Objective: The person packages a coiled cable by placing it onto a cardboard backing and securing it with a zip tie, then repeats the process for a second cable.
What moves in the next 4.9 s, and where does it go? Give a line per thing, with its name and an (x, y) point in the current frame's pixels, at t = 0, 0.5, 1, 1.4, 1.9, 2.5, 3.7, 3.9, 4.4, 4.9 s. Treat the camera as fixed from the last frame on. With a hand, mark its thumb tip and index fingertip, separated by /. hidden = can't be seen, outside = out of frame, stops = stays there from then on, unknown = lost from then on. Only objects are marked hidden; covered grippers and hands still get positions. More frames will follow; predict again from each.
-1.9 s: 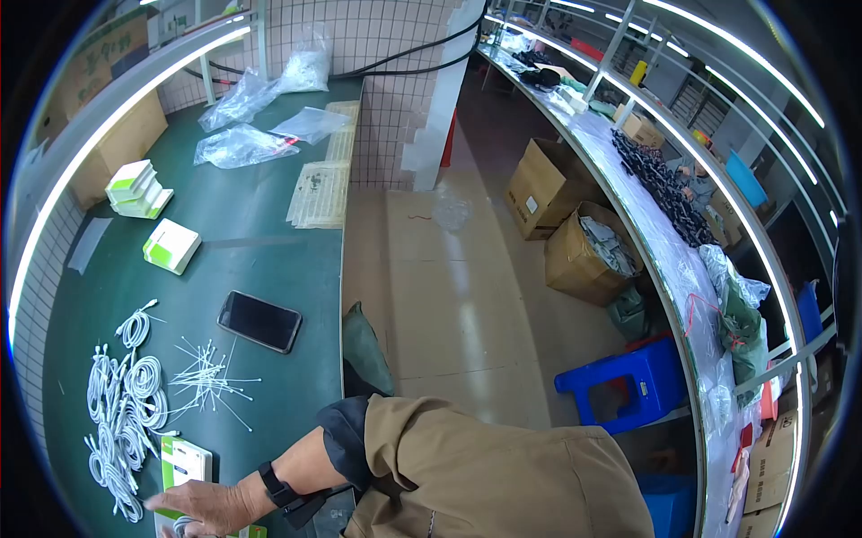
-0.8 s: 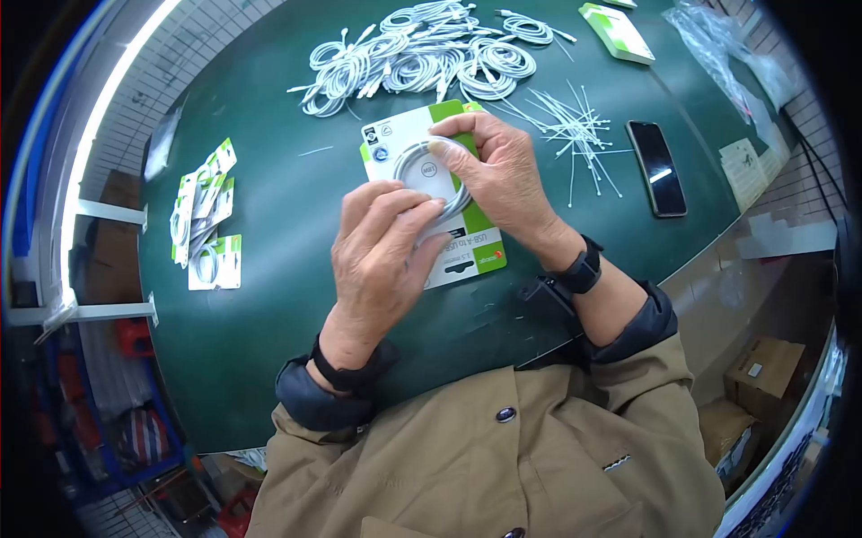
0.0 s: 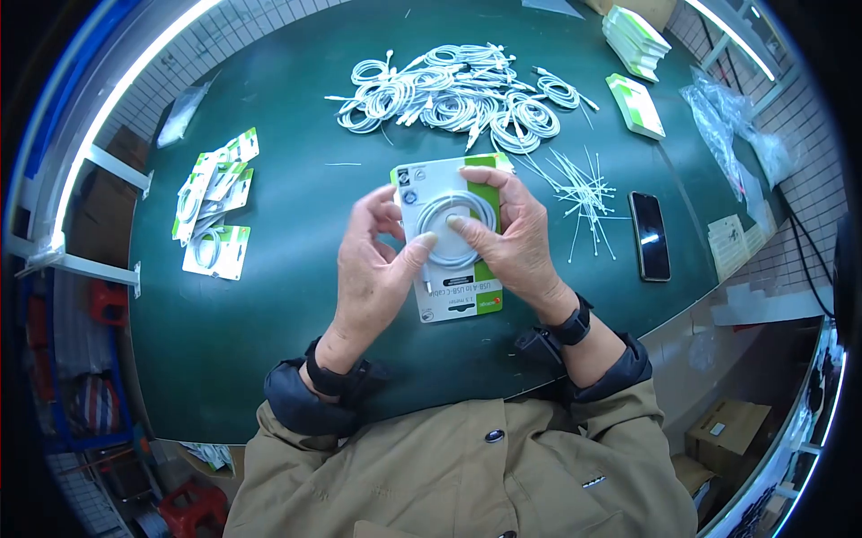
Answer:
green and white card with coiled cable attached: (451, 238) (435, 245) (427, 236) (272, 189) (239, 188) stops
coiled white USB cable: hidden hidden hidden hidden (358, 110) (371, 94) (434, 232) (473, 156) (434, 204) (427, 226)
left hand: (428, 234)/(402, 199) (413, 240)/(416, 220) (409, 237)/(407, 217) (239, 203)/(237, 194) (331, 176)/(327, 165) (374, 96)/(360, 103) (447, 216)/(440, 200) (410, 202)/(404, 173) (393, 189)/(412, 170) (370, 197)/(403, 178)
right hand: (453, 221)/(463, 175) (453, 227)/(452, 176) (457, 218)/(470, 167) (460, 213)/(456, 190) (450, 225)/(447, 218) (449, 233)/(448, 227) (465, 219)/(434, 207) (518, 164)/(479, 156) (472, 192)/(441, 208) (471, 202)/(450, 217)

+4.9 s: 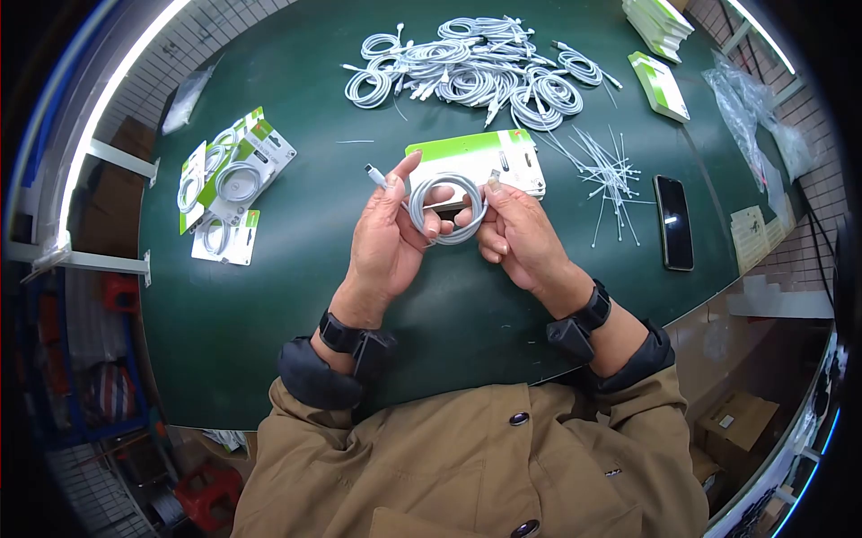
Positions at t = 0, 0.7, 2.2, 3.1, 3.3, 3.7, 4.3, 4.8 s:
coiled white USB cable: (446, 208) (432, 265) (467, 191) (463, 227) (472, 243) (471, 241) (469, 209) (473, 227)
left hand: (384, 177)/(420, 157) (435, 245)/(440, 228) (501, 255)/(493, 170) (463, 268)/(485, 257) (457, 271)/(478, 265) (455, 275)/(470, 268) (471, 257)/(477, 243) (475, 278)/(481, 267)
right hand: (493, 182)/(470, 198) (450, 271)/(457, 290) (489, 193)/(471, 190) (477, 284)/(453, 230) (475, 295)/(459, 245) (477, 286)/(468, 239) (489, 257)/(509, 230) (487, 269)/(487, 232)

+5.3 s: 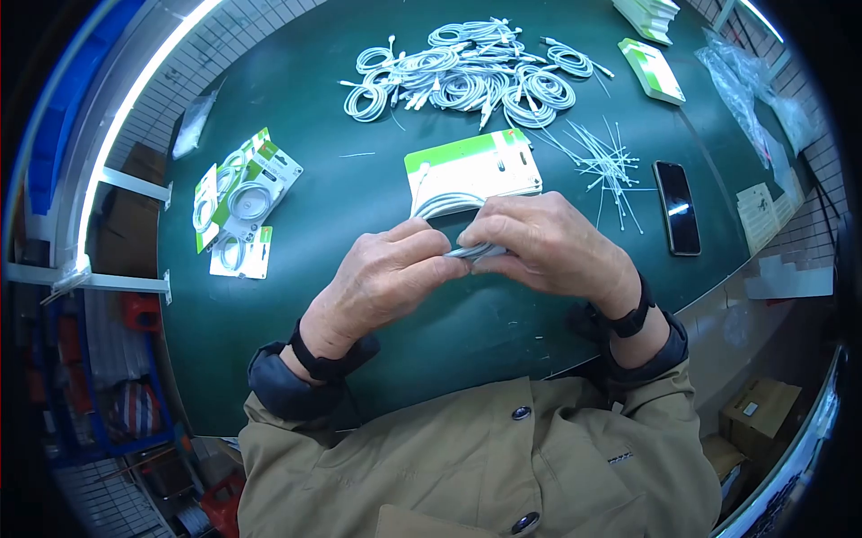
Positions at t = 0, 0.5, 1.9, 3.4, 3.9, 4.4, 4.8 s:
coiled white USB cable: (454, 225) (473, 196) (516, 148) (454, 209) (444, 219) (452, 224) (453, 225)
green and white cardboard backing card: (471, 165) (471, 165) (494, 223) (446, 224) (442, 226) (450, 238) (449, 235)
left hand: (448, 272)/(456, 267) (455, 239)/(467, 234) (455, 239)/(466, 227) (445, 253)/(460, 233) (439, 215)/(444, 207) stops
right hand: (480, 268)/(473, 239) (501, 234)/(492, 218) (531, 190)/(538, 170) (477, 253)/(473, 234) (465, 261)/(460, 242) stops

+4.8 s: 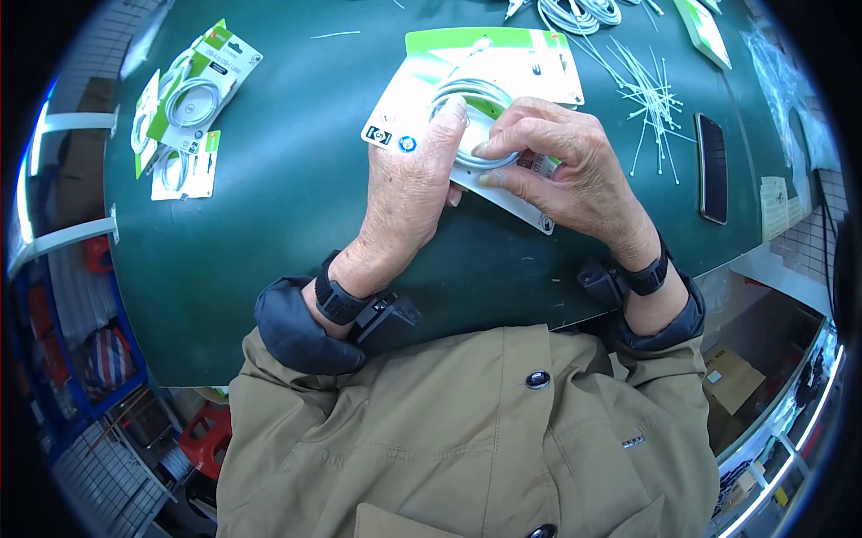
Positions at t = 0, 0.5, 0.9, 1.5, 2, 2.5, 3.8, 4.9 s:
coiled white USB cable: (475, 124) (464, 123) (438, 88) (435, 93) (438, 96) (519, 243) hidden (505, 234)
green and white cardboard backing card: (465, 137) (459, 129) (452, 97) (450, 100) (459, 103) (519, 205) (529, 305) (516, 180)
white zip tie: hidden hidden hidden (579, 49) (596, 58) (642, 67) (555, 213) (620, 62)
left hand: (462, 106)/(467, 99) (457, 118)/(451, 94) (426, 84)/(419, 69) (421, 90)/(416, 78) (426, 94)/(413, 78) (501, 215)/(515, 190) (490, 297)/(538, 272) (480, 197)/(489, 167)
right hand: (488, 180)/(486, 158) (483, 186)/(477, 157) (561, 117)/(575, 80) (599, 65)/(606, 53) (622, 60)/(622, 58) (652, 34)/(643, 23) (558, 224)/(555, 209) (622, 72)/(627, 53)

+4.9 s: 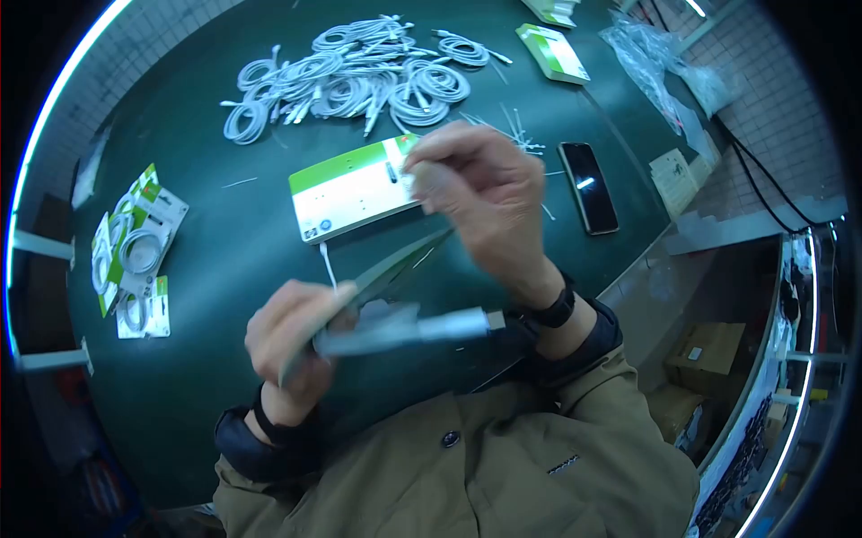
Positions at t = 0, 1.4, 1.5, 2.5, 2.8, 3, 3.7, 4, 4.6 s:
coiled white USB cable: (373, 331) (327, 182) (327, 180) (347, 182) (345, 172) (346, 171) (344, 171) (346, 172) (367, 179)
green and white cardboard backing card: (370, 289) (330, 179) (331, 177) (346, 183) (344, 173) (342, 171) (343, 171) (346, 171) (366, 174)
white zip tie: (408, 172) hidden hidden (365, 238) (369, 253) (370, 265) (373, 284) (392, 255) (383, 168)
left hand: (349, 309)/(345, 287) (313, 186)/(315, 178) (319, 190)/(308, 177) (336, 199)/(319, 173) (332, 194)/(317, 168) (331, 196)/(316, 167) (329, 192)/(327, 167) (330, 191)/(319, 165) (358, 196)/(354, 176)
right hand: (413, 178)/(411, 161) (347, 269)/(339, 265) (347, 264)/(340, 259) (367, 226)/(362, 221) (370, 234)/(363, 227) (367, 243)/(363, 235) (367, 277)/(371, 266) (369, 239)/(378, 233) (391, 193)/(372, 174)

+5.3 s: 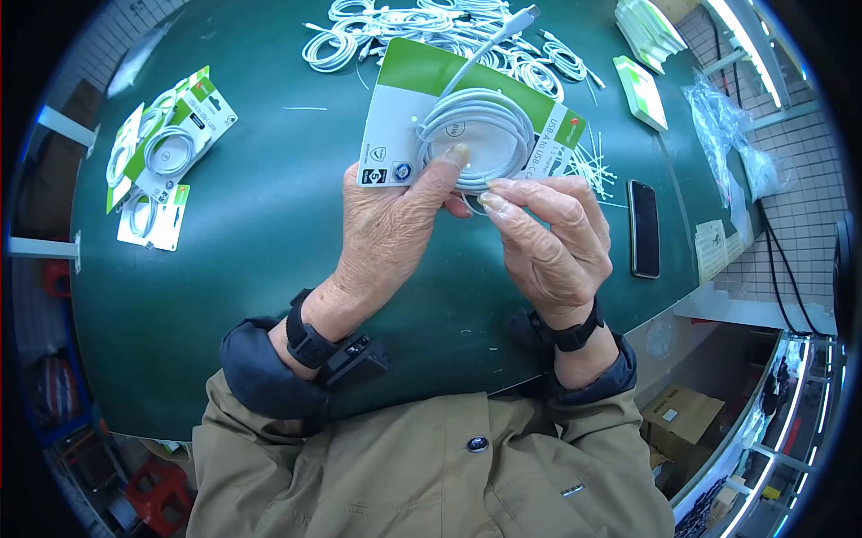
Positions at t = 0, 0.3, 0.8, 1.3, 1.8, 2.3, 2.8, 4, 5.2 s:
coiled white USB cable: (475, 140) (478, 140) (485, 145) (480, 156) (467, 148) (519, 192) (515, 193) (457, 290) (426, 227)
green and white cardboard backing card: (470, 122) (471, 124) (477, 130) (480, 148) (475, 142) (499, 179) (506, 177) (451, 252) (444, 224)
white zip tie: (474, 207) (476, 210) (477, 202) (474, 201) (458, 184) (505, 232) (498, 221) (476, 224) hidden
left hand: (459, 152)/(459, 142) (460, 152)/(461, 140) (467, 163)/(466, 143) (463, 166)/(466, 156) (448, 155)/(452, 138) (502, 200)/(500, 167) (493, 200)/(496, 171) (463, 250)/(449, 238) (419, 227)/(434, 156)
right hand: (487, 213)/(485, 199) (486, 216)/(487, 201) (493, 193)/(491, 183) (488, 201)/(488, 185) (584, 142)/(590, 128) (508, 234)/(502, 202) (549, 205)/(530, 185) (493, 213)/(495, 217) (473, 210)/(468, 179)

